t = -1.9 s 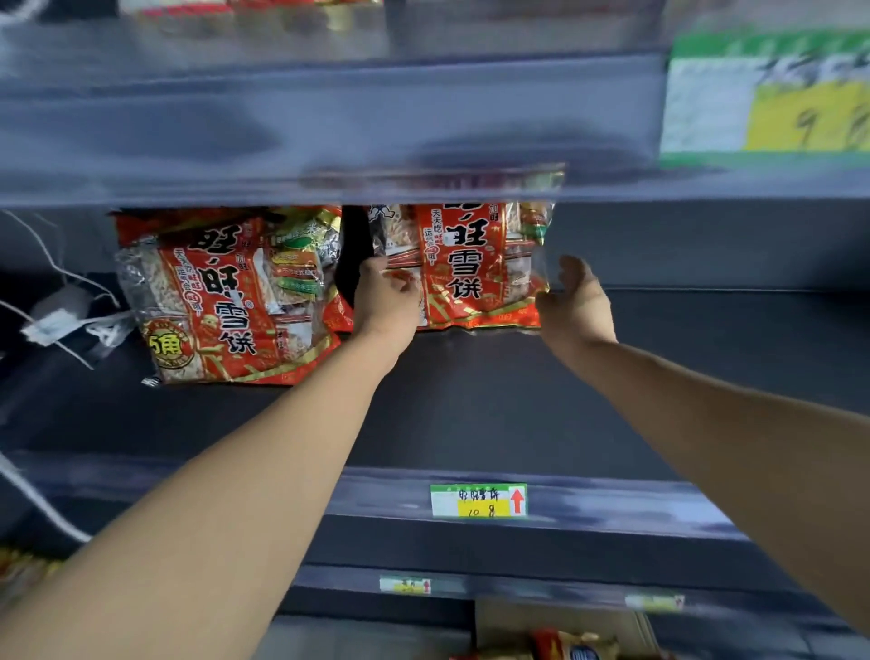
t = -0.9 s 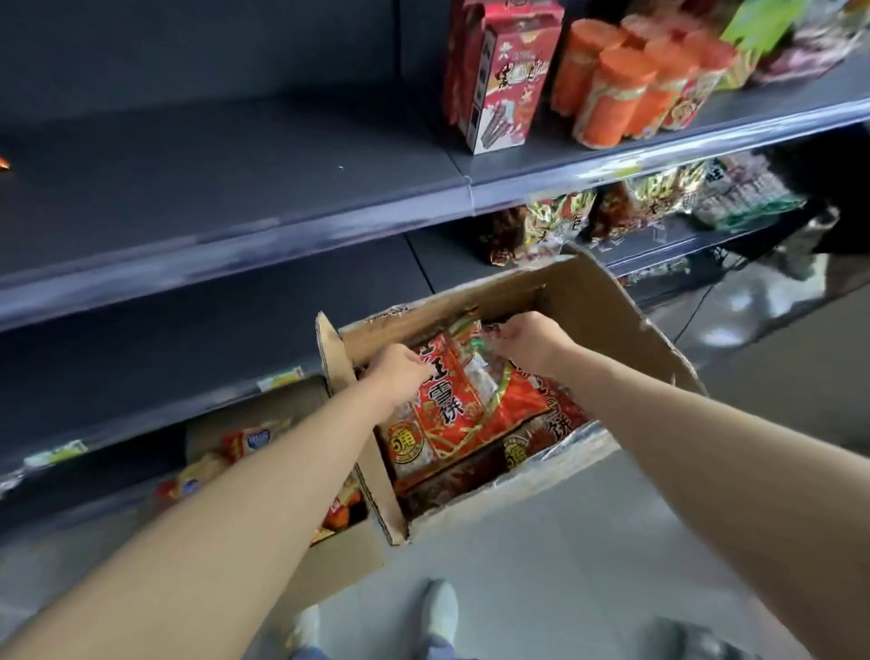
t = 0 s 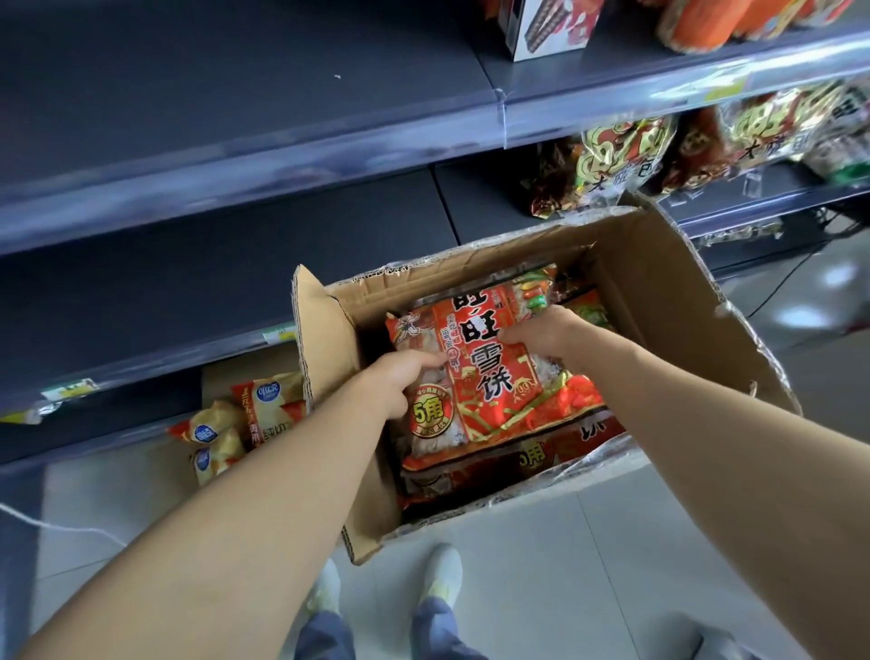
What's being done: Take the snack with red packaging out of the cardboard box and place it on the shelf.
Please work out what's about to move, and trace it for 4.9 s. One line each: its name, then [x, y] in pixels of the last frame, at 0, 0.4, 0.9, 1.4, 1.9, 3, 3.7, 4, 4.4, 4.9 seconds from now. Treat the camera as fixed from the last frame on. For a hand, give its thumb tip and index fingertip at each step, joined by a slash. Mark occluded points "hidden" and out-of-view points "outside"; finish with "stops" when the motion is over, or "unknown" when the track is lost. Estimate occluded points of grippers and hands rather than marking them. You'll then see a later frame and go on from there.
red rice cracker bag: [487, 365] [532, 349] [173, 155] outside outside outside stops
red rice cracker bag: [564, 442] [564, 442] [564, 442] [564, 442] [564, 442] [564, 442] [564, 442] [563, 383] [558, 385] [491, 301]
left hand: [457, 365]/[448, 370] [469, 355]/[453, 346] [12, 151]/outside outside outside outside [464, 331]/[470, 327] [500, 372]/[486, 372] [527, 388]/[488, 397] unknown
right hand: [494, 335]/[517, 335] [552, 319]/[579, 322] [152, 115]/[226, 134] outside outside outside [548, 308]/[554, 312] [579, 347]/[589, 348] [573, 371]/[588, 365] unknown

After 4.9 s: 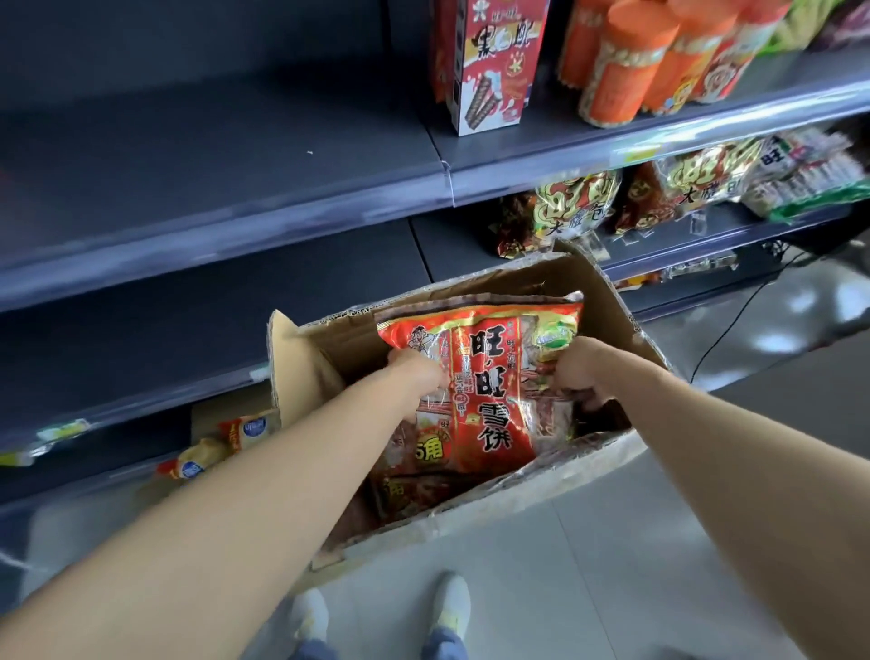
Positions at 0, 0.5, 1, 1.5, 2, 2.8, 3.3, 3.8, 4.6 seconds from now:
red rice cracker bag: [447, 338] [363, 239] [131, 112] [136, 84] [136, 75] [115, 78] stops
red rice cracker bag: [469, 355] [469, 355] [469, 355] [469, 355] [469, 355] [469, 355] [495, 370] [500, 380] [482, 359]

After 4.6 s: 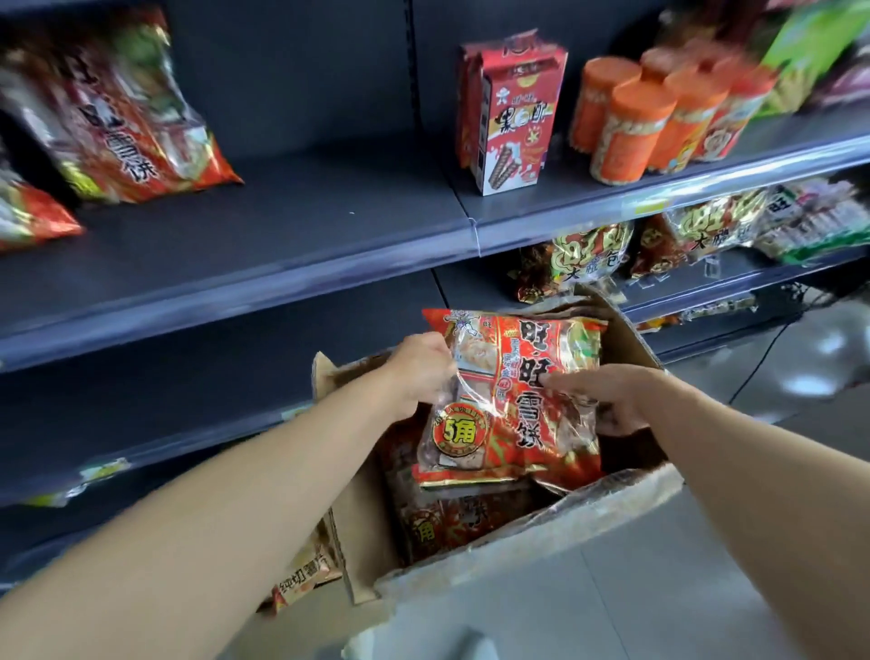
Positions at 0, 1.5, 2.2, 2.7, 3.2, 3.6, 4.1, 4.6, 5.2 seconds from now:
red rice cracker bag: [510, 397] [148, 179] [116, 159] stops
red rice cracker bag: [455, 514] [455, 514] [455, 514] [455, 514] [462, 484] [469, 486] [487, 445] [502, 348] [305, 125]
left hand: [451, 373]/[450, 367] [46, 182]/[7, 153] [101, 207]/[104, 189] [364, 313]/[373, 300] [436, 448]/[421, 453] [434, 462]/[419, 470] [458, 440]/[422, 428] [445, 352]/[413, 328] [251, 159]/[227, 145]
right hand: [533, 380]/[559, 398] [125, 140]/[157, 124] [180, 176]/[190, 158] [413, 302]/[410, 300] [495, 448]/[503, 447] [481, 465]/[496, 459] [503, 437]/[514, 433] [533, 340]/[555, 321] [341, 142]/[388, 102]

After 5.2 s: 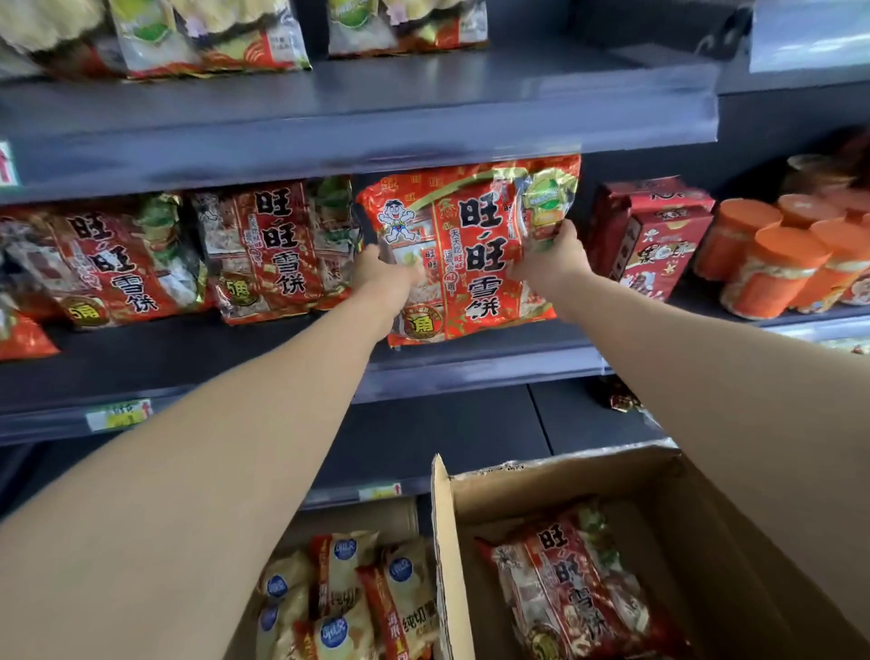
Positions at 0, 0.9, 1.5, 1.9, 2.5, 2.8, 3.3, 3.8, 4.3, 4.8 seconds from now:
red rice cracker bag: [473, 249] [442, 207] [444, 224] stops
red rice cracker bag: [571, 585] [571, 585] [571, 585] [571, 585] [568, 589] [570, 593] [592, 562] [578, 426] [472, 272] [444, 252]
left hand: [419, 273]/[396, 256] [405, 229]/[368, 203] [416, 261]/[407, 247] [534, 427]/[539, 418] [536, 569]/[515, 563] [550, 579]/[538, 586] [590, 574]/[571, 567] [592, 454]/[511, 394] [432, 307]/[377, 245] [395, 267]/[364, 216]
right hand: [504, 267]/[548, 233] [463, 236]/[499, 200] [494, 269]/[492, 241] [581, 418]/[567, 408] [588, 564]/[598, 556] [581, 572]/[588, 569] [631, 584]/[645, 544] [644, 451]/[667, 407] [509, 284]/[562, 248] [465, 250]/[504, 227]

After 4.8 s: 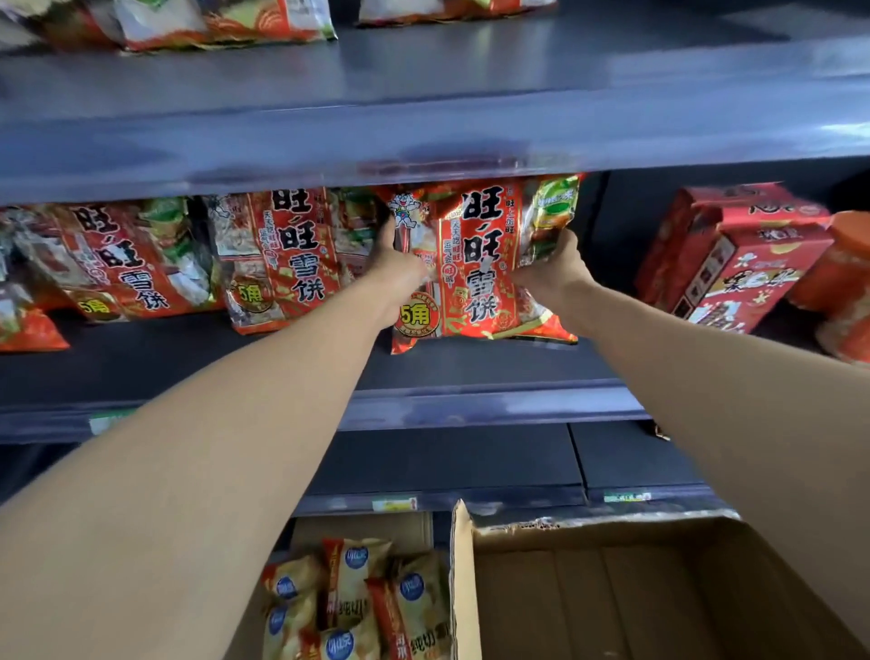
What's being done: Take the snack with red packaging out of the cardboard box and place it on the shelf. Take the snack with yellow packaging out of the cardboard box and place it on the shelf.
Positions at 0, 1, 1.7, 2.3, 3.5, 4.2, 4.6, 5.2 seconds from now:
yellow potato chip bag: [356, 576] [356, 576] [356, 576] [356, 576] [352, 580] [321, 560] [219, 504] [176, 465]
yellow potato chip bag: [415, 608] [415, 608] [415, 608] [415, 608] [407, 624] [386, 573] [289, 501] [250, 451]
left hand: [423, 282]/[391, 218] [405, 409]/[392, 349] [121, 643]/[153, 586] [242, 615]/[255, 599] [341, 562]/[331, 550] [296, 529]/[295, 537] [179, 475]/[181, 483] [133, 442]/[139, 446]
right hand: [507, 265]/[554, 237] [515, 412]/[496, 359] [232, 593]/[242, 550] [328, 610]/[339, 590] [386, 602]/[421, 593] [406, 566]/[407, 560] [313, 497]/[308, 499] [268, 446]/[269, 444]

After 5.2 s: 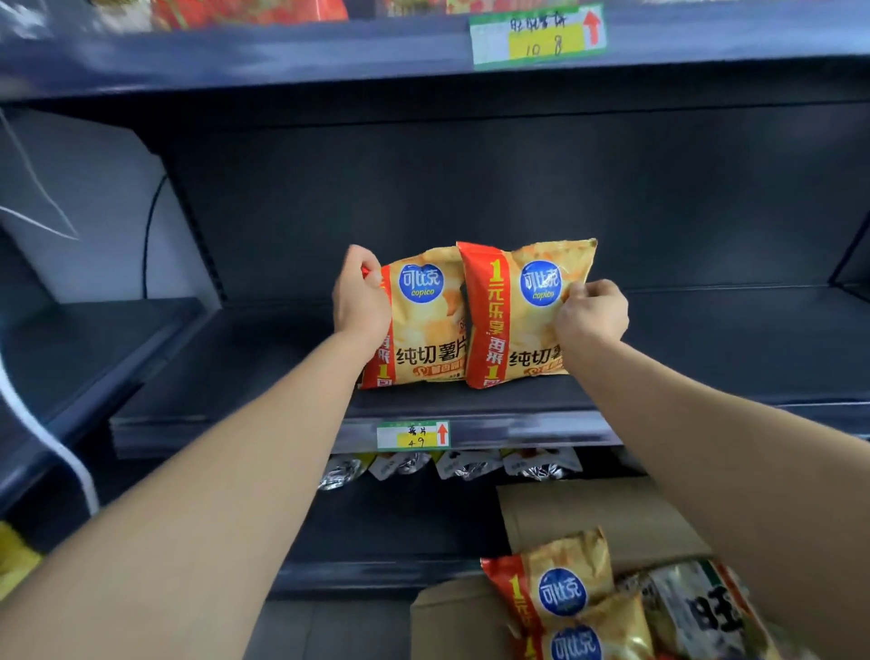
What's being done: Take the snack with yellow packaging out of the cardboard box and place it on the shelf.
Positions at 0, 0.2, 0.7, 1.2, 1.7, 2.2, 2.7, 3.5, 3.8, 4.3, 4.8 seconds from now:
yellow potato chip bag: [419, 317] [429, 314] [414, 297] [361, 267] stops
yellow potato chip bag: [525, 313] [533, 311] [503, 290] [456, 265] stops
yellow potato chip bag: [555, 581] [555, 581] [555, 581] [555, 581] [555, 581] [555, 581] [555, 581] [610, 560] [586, 477] [425, 312] [377, 292]
yellow potato chip bag: outside outside outside outside outside outside outside outside [738, 538] [545, 312] [458, 302]
left hand: [362, 269]/[374, 271] [434, 288]/[363, 246] [387, 280]/[382, 279] [327, 263]/[330, 259] [361, 306]/[333, 259] [412, 308]/[416, 291] [548, 573]/[542, 531] [589, 539]/[576, 521] [568, 416]/[567, 420] [365, 247]/[357, 241] [332, 247]/[332, 248]
right hand: [582, 281]/[571, 290] [588, 278]/[577, 288] [549, 251]/[544, 259] [490, 247]/[488, 246] [457, 278]/[470, 244] [476, 319]/[470, 311] [637, 573]/[634, 566] [719, 583]/[732, 591] [685, 417]/[676, 425] [550, 208]/[545, 209] [456, 250]/[461, 240]

